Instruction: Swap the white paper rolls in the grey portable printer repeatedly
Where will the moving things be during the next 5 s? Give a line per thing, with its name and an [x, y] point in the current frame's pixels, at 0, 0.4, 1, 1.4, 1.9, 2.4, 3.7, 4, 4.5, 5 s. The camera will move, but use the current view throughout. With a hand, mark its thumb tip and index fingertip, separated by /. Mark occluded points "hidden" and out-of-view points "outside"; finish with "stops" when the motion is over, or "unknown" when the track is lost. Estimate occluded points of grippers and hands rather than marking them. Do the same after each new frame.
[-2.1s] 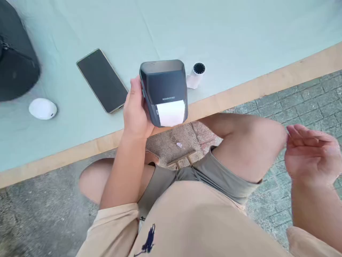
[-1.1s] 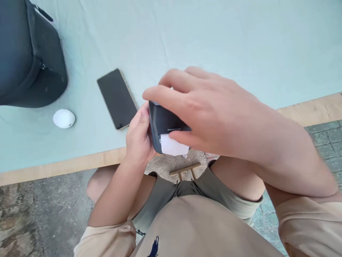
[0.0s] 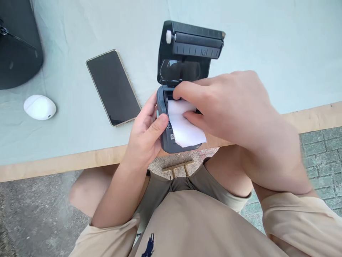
grey portable printer: [179, 114] [182, 115] [183, 115] [182, 115] [183, 116] [178, 120] [180, 122] [183, 123] [184, 118] [181, 117]
white paper roll with wide black core: [221, 104] [221, 104] [221, 104] [220, 105] [235, 88] [180, 110] [184, 142] [185, 144] [186, 115] [183, 114]
white paper roll with narrow core: [183, 118] [208, 104] [253, 79] stops
left hand: [167, 110]/[171, 90] [168, 109]/[176, 92] [168, 108]/[177, 89] [167, 108]/[177, 90] [167, 111]/[177, 92] [167, 112]/[176, 96] [172, 115]/[178, 99] [155, 102]/[178, 101] [169, 112]/[176, 92] [171, 120]/[175, 96]

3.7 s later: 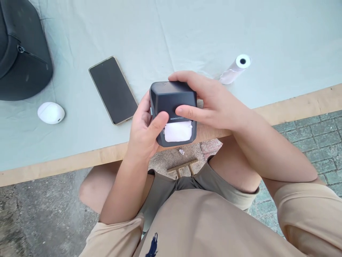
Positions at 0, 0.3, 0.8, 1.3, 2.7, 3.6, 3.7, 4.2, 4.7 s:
grey portable printer: [173, 113] [175, 113] [176, 108] [173, 107] [176, 106] stops
white paper roll with wide black core: [178, 131] [180, 133] [178, 105] [177, 107] [214, 94] stops
white paper roll with narrow core: [237, 68] [237, 68] [237, 68] [237, 68] [237, 68] [227, 71] [227, 68] [263, 41] [215, 85]
left hand: [163, 105]/[170, 92] [147, 95]/[169, 93] [160, 102]/[166, 85] [163, 110]/[166, 88] [163, 108]/[169, 84] [165, 106]/[170, 90] [164, 106]/[170, 90] [168, 109]/[171, 90] [167, 110]/[169, 95]
right hand: [176, 109]/[168, 82] [186, 117]/[173, 83] [200, 64]/[199, 62] [184, 102]/[179, 95] [239, 78]/[258, 42] [221, 86]/[219, 52] [215, 84]/[217, 59] [282, 27]/[258, 16] [197, 89]/[172, 67]

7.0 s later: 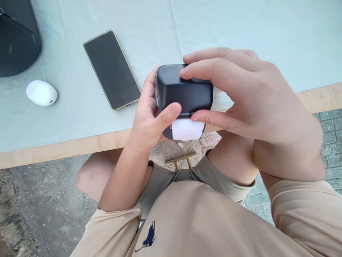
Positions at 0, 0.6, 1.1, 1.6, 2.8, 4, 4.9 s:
grey portable printer: [184, 99] [183, 95] [182, 93] [181, 91] [185, 95] [186, 93] [184, 97]
white paper roll with wide black core: [226, 79] [226, 79] [226, 79] [226, 79] [226, 79] [226, 79] [212, 75]
white paper roll with narrow core: [188, 129] [190, 121] [189, 120] [185, 95] [316, 8] [245, 45] [245, 45]
left hand: [172, 111]/[169, 71] [155, 79]/[178, 74] [157, 81]/[167, 67] [173, 104]/[169, 65] [176, 99]/[179, 71] [175, 98]/[179, 72] [173, 98]/[179, 72]
right hand: [194, 113]/[181, 80] [197, 99]/[189, 69] [200, 103]/[192, 59] [202, 70]/[205, 77] [323, 2]/outside [234, 88]/[238, 50] [207, 99]/[196, 29]

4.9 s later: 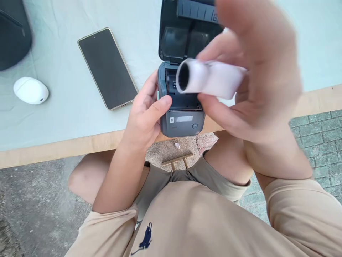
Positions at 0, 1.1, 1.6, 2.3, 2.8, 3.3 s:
grey portable printer: [181, 99] [181, 95] [180, 95] [183, 99] [181, 98] [173, 93]
white paper roll with wide black core: [208, 78] [196, 68] [182, 96] [188, 123] [185, 121] [174, 120]
left hand: [170, 99]/[176, 73] [173, 101]/[177, 70] [168, 96]/[176, 72] [186, 122]/[174, 76] [158, 78]/[173, 76] [136, 74]/[167, 73]
right hand: [203, 100]/[193, 32] [206, 81]/[201, 84] [190, 102]/[190, 102] [198, 90]/[193, 54] [182, 101]/[178, 64] [178, 114]/[169, 62]

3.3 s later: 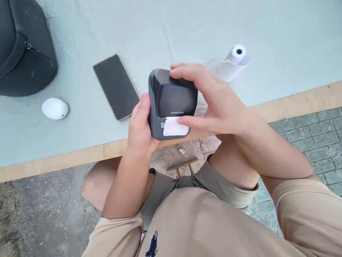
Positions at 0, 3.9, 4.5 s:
white paper roll with wide black core: [175, 126] [199, 98] [199, 98]
white paper roll with narrow core: [233, 61] [173, 109] [184, 125]
left hand: [141, 90]/[166, 87] [172, 118]/[156, 85] [174, 129]/[153, 79]
right hand: [177, 121]/[167, 80] [198, 63]/[191, 31] [184, 110]/[176, 90]

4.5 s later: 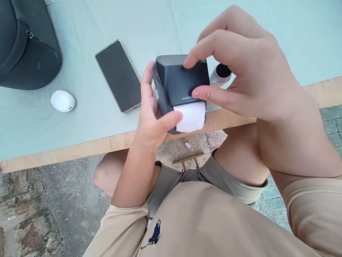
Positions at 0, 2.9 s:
grey portable printer: [181, 91] [185, 97]
white paper roll with narrow core: [191, 116] [188, 138]
right hand: [192, 98]/[182, 75] [184, 124]/[190, 55]

